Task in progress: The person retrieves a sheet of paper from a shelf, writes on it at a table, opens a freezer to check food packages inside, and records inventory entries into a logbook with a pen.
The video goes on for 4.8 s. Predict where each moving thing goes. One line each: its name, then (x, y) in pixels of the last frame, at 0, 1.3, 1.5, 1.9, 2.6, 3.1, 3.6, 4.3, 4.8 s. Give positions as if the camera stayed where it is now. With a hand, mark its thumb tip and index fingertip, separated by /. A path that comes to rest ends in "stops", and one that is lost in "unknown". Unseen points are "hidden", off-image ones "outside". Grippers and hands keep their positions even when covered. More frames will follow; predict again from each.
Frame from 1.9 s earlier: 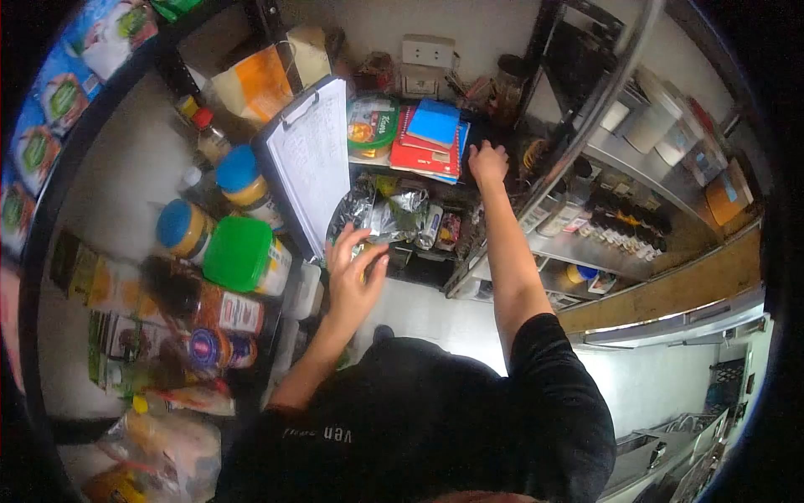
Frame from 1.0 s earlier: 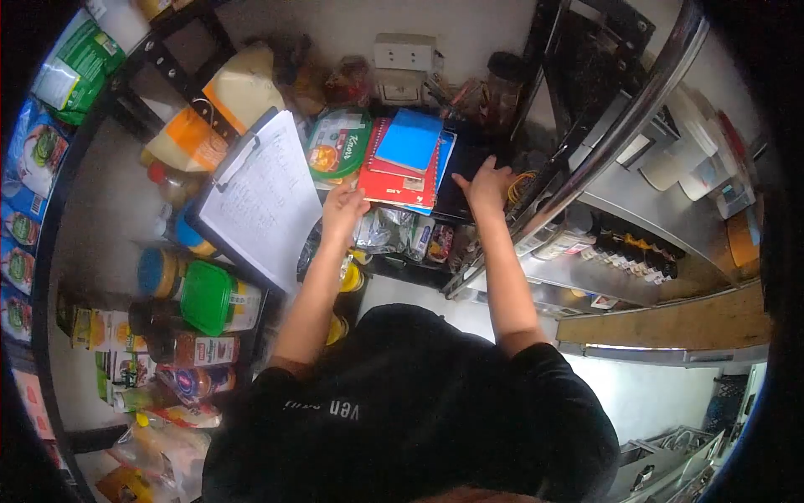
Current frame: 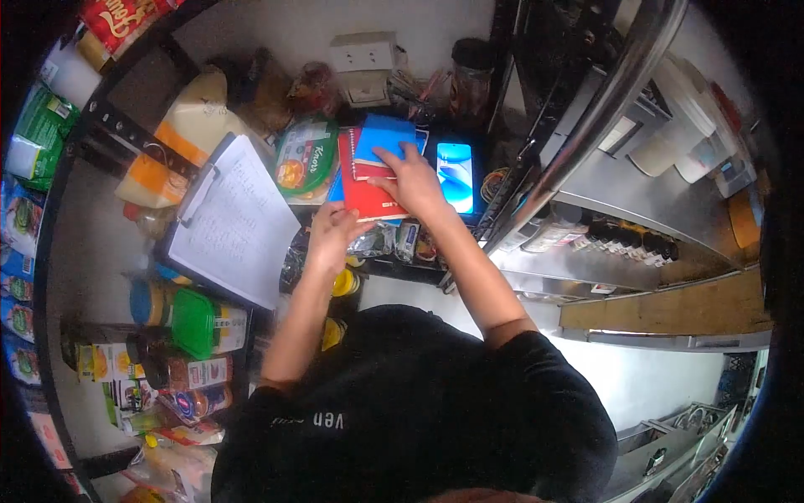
red spiral notebook: (372, 189) (324, 283) (329, 290) (307, 338) outside outside outside outside outside
left hand: (353, 209)/(351, 202) (237, 268)/(246, 261) (272, 264)/(259, 249) (311, 371)/(275, 338) outside outside outside outside outside
right hand: (371, 183)/(379, 152) (385, 272)/(335, 229) (354, 297)/(335, 276) (339, 374)/(314, 339) outside outside outside outside outside

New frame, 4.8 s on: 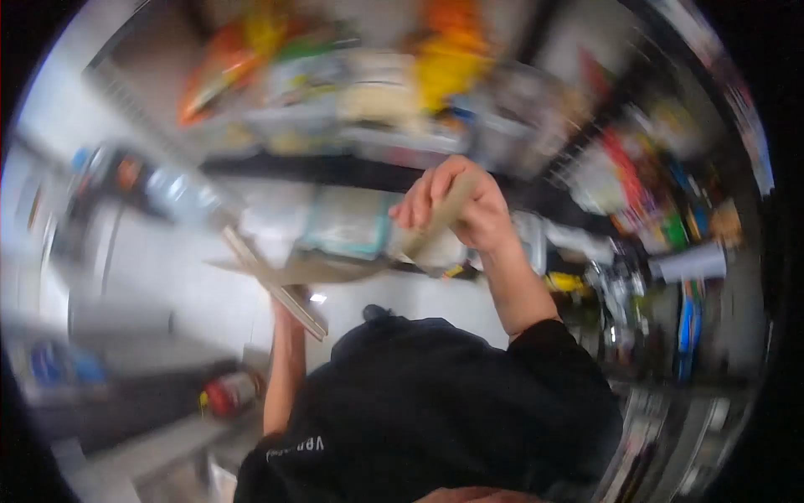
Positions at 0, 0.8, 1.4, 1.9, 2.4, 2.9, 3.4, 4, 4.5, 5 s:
red spiral notebook: (274, 282) (687, 350) (702, 336) (694, 335) (694, 339) (691, 323) (709, 339) hidden hidden hidden
brown sheet of paper: (421, 236) (647, 395) (670, 355) (664, 358) (673, 352) (668, 352) (688, 324) (424, 344) (176, 305) (87, 235)
left hand: (264, 282)/(286, 264) (668, 324)/(667, 310) (687, 305)/(690, 310) (681, 311)/(681, 309) (685, 322)/(687, 321) (684, 305)/(684, 300) (688, 323)/(683, 316) (401, 365)/(396, 355) (165, 330)/(167, 325) (90, 263)/(93, 261)
right hand: (443, 204)/(429, 189) (677, 354)/(667, 351) (692, 322)/(700, 331) (690, 327)/(700, 325) (704, 331)/(705, 329) (695, 332)/(699, 326) (707, 303)/(705, 303) (442, 292)/(429, 267) (177, 271)/(175, 254) (88, 221)/(82, 196)

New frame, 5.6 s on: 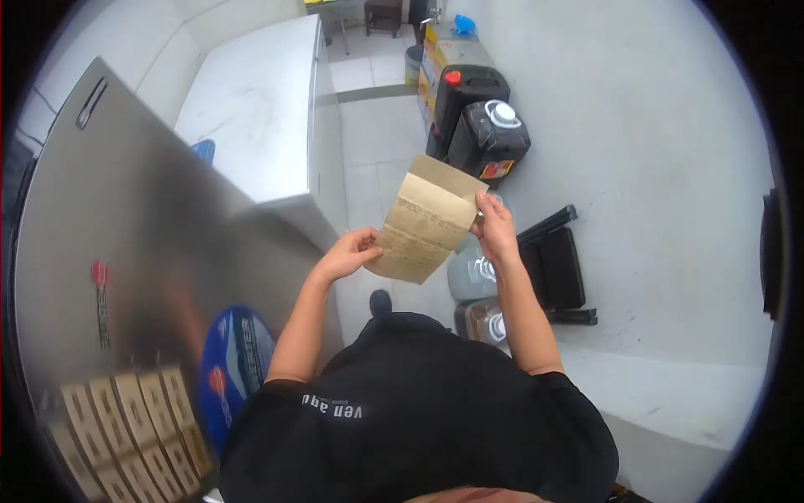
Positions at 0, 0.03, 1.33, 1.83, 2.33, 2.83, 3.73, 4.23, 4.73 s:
brown sheet of paper: (425, 220) (423, 212) (370, 2) outside outside outside outside stops
left hand: (379, 250)/(382, 242) (379, 239)/(382, 232) outside outside outside outside outside stops
right hand: (479, 194)/(466, 194) (477, 183)/(464, 184) outside outside outside outside outside outside outside

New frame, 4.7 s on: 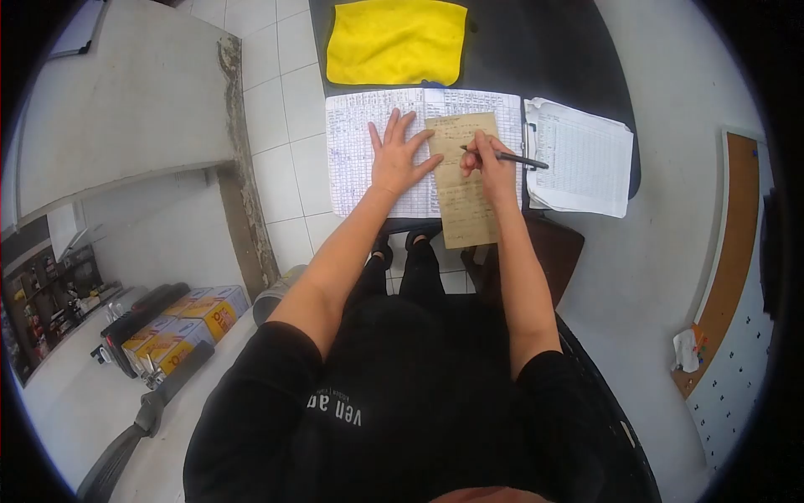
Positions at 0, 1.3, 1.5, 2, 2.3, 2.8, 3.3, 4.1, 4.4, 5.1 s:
black pen: (509, 157) (469, 152) (472, 151) (472, 152) (473, 150) stops
right hand: (472, 138)/(468, 138) (439, 135)/(449, 148) (439, 136)/(450, 148) (440, 135)/(451, 148) (440, 135)/(451, 147) (449, 135)/(458, 148) (443, 135)/(455, 148) (445, 137)/(456, 147) stops

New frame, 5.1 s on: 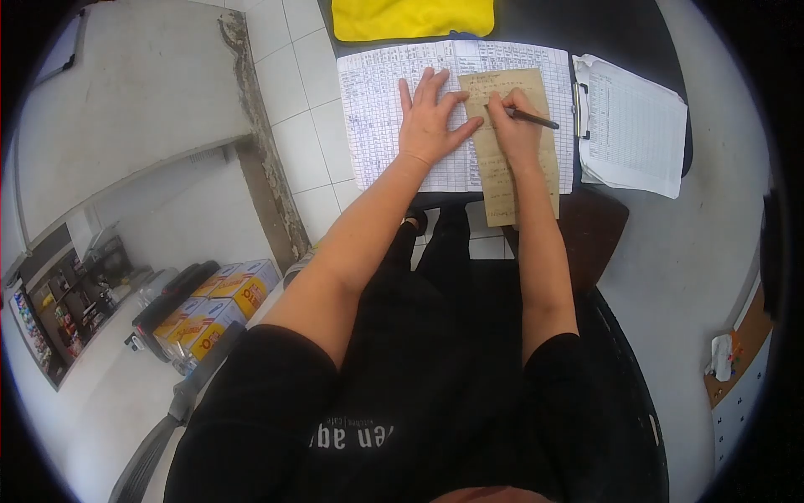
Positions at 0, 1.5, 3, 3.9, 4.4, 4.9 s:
black pen: (525, 117) (529, 116) (533, 114) (558, 137) (566, 144) (571, 169)
right hand: (492, 96)/(504, 111) (496, 96)/(509, 111) (499, 95)/(511, 110) (527, 107)/(532, 125) (537, 113)/(544, 134) (541, 141)/(546, 158)

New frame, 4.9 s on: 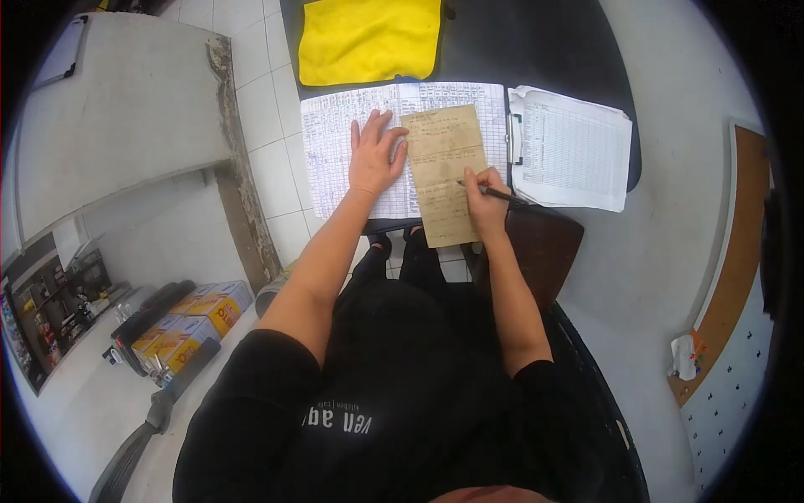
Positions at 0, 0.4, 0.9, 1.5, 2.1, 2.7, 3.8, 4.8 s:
brown sheet of paper: (448, 176) (448, 176) (448, 176) (452, 178) (470, 217) (433, 226) (456, 196) (467, 175)
black pen: (496, 194) (514, 204) (539, 229) (515, 240) (520, 255) (476, 237) (491, 200) (485, 131)
left hand: (405, 145)/(403, 132) (410, 148)/(403, 128) (424, 145)/(413, 116) (433, 170)/(428, 131) (425, 230)/(435, 221) (369, 228)/(372, 204) (340, 206)/(324, 170) (346, 211)/(325, 176)
right hand: (467, 171)/(474, 185) (483, 182)/(491, 191) (522, 201)/(519, 197) (500, 214)/(503, 208) (495, 233)/(518, 216) (466, 215)/(467, 212) (492, 186)/(488, 173) (484, 119)/(478, 104)

